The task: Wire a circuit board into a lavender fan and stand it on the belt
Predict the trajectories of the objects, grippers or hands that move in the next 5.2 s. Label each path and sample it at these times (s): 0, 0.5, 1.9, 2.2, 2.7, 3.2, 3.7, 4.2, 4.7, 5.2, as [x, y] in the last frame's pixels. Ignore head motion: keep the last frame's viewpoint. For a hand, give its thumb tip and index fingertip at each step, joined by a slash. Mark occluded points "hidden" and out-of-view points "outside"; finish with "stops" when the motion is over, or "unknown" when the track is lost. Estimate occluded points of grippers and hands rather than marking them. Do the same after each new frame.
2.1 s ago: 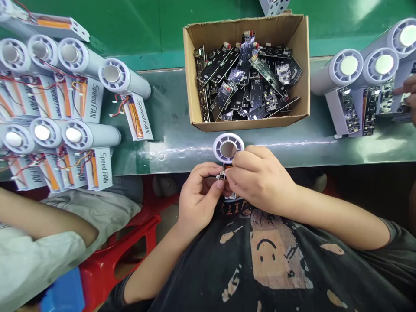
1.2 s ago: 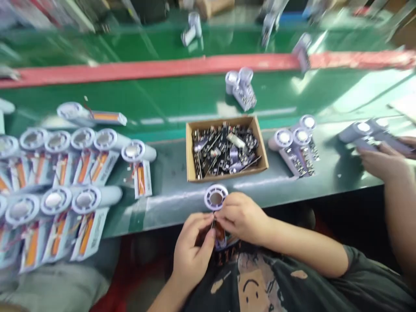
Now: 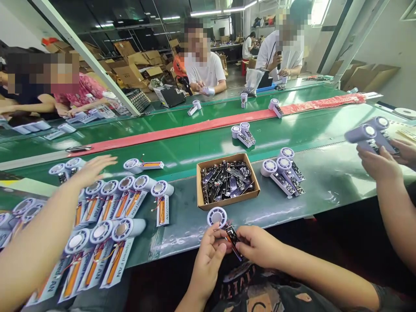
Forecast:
lavender handheld fan: [222, 230] [220, 224] [212, 218] [213, 221] [211, 218] [211, 218] [212, 218] [211, 220] stops
black circuit board: [232, 237] [229, 222] [225, 233] [226, 230] [226, 229] [224, 227] [223, 228] [224, 226] [231, 226] [231, 224]
left hand: [223, 241]/[221, 226] [221, 233]/[222, 214] [215, 235]/[219, 234] [212, 233]/[213, 229] [210, 229]/[215, 224] [207, 225]/[211, 225] [208, 236]/[211, 225] [206, 239]/[212, 224] [210, 234]/[214, 226] [211, 243]/[215, 229]
right hand: [238, 248]/[240, 250] [226, 231]/[230, 230] [222, 233]/[227, 236] [223, 232]/[228, 234] [220, 230]/[227, 232] [218, 231]/[224, 231] [219, 231]/[224, 231] [222, 228]/[224, 230] [227, 232]/[224, 223] [228, 229]/[224, 221]

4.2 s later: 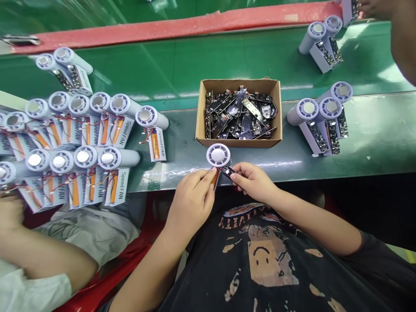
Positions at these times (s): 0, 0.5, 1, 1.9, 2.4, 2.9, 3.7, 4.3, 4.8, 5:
lavender handheld fan: [217, 166] [219, 166] [220, 168] [219, 168] [220, 169] [223, 174] [230, 174] [229, 176] [236, 176] [235, 178]
black circuit board: [232, 175] [240, 176] [241, 174] [230, 174] [231, 170] [237, 178] [240, 175] [239, 176] [245, 176] [245, 177]
bunch of three lavender fans: [323, 119] [323, 119] [323, 119] [323, 119] [323, 119] [323, 119] [323, 119] [323, 119] [324, 117] [334, 112]
left hand: [210, 184]/[218, 171] [215, 180]/[220, 172] [217, 189]/[221, 176] [214, 188]/[219, 174] [218, 181]/[221, 172] [212, 173]/[221, 159] [226, 176]/[230, 170] [229, 176]/[232, 171] [232, 177]/[236, 172] [232, 179]/[237, 171]
right hand: [229, 176]/[232, 178] [235, 181]/[232, 172] [237, 179]/[233, 170] [236, 179]/[227, 173] [237, 177]/[232, 171] [243, 185]/[234, 176] [240, 179]/[235, 162] [245, 182]/[242, 172] [307, 135]/[348, 106] [321, 126]/[363, 105]

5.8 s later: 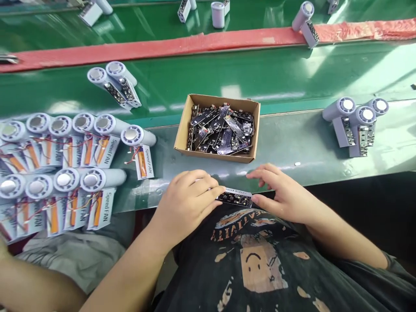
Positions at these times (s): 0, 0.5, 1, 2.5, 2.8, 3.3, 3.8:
lavender handheld fan: [224, 195] [220, 198] [294, 127] [283, 129] [281, 130] [287, 130] [290, 127]
black circuit board: [235, 198] [230, 207] [294, 144] [281, 144] [281, 146] [291, 142] [297, 135]
left hand: [220, 197]/[225, 191] [223, 203]/[234, 196] [205, 165]/[211, 148] [200, 181]/[206, 162] [184, 148]/[182, 127] [184, 162]/[183, 148] [147, 176]/[142, 165]
right hand: [248, 197]/[241, 177] [229, 214]/[221, 204] [291, 140]/[284, 144] [281, 143]/[276, 137] [279, 145]/[275, 138] [286, 144]/[285, 142] [291, 138]/[295, 126]

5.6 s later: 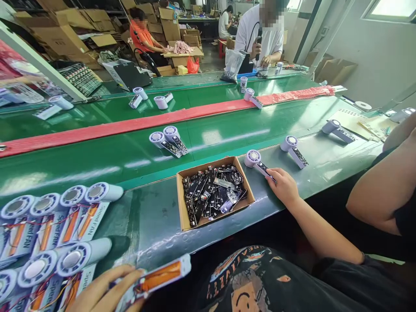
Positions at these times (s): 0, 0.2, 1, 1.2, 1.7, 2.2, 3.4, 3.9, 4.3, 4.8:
lavender handheld fan: [258, 165] [257, 165] [258, 165] [258, 166] [263, 155] [259, 155] stops
black circuit board: [266, 172] [264, 172] [267, 173] [267, 174] [270, 162] [261, 164] stops
lavender handheld fan: hidden [179, 277] [201, 243] [201, 244] [199, 243] [199, 241] [199, 241] [203, 233] [212, 231] [211, 234]
black circuit board: hidden hidden hidden hidden hidden hidden [188, 268] [203, 256] hidden hidden
right hand: [267, 177]/[264, 172] [266, 178]/[264, 170] [266, 178]/[263, 172] [266, 179]/[266, 168] [269, 169]/[272, 155] [223, 186]/[219, 179] [211, 233]/[212, 233] [217, 227]/[217, 229] [226, 243]/[225, 247] [227, 227]/[226, 228]

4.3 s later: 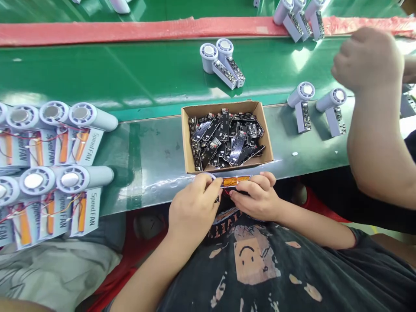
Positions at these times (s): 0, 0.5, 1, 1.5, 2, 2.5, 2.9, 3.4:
lavender handheld fan: [222, 182] [220, 184] [218, 185] [212, 185] [206, 183] [203, 187] [216, 177] [205, 171]
black circuit board: hidden hidden hidden hidden [204, 214] [190, 220] [211, 196] [203, 195]
left hand: [219, 189]/[221, 181] [218, 196]/[229, 197] [220, 199]/[227, 202] [214, 199]/[218, 196] [207, 195]/[212, 195] [199, 210]/[197, 201] [212, 184]/[217, 178] [206, 184]/[208, 179]
right hand: [235, 195]/[232, 198] [238, 181]/[235, 181] [221, 169]/[222, 171] [229, 188]/[220, 181] [213, 190]/[206, 192] [207, 193]/[204, 195] [218, 174]/[214, 176] [211, 178]/[206, 180]

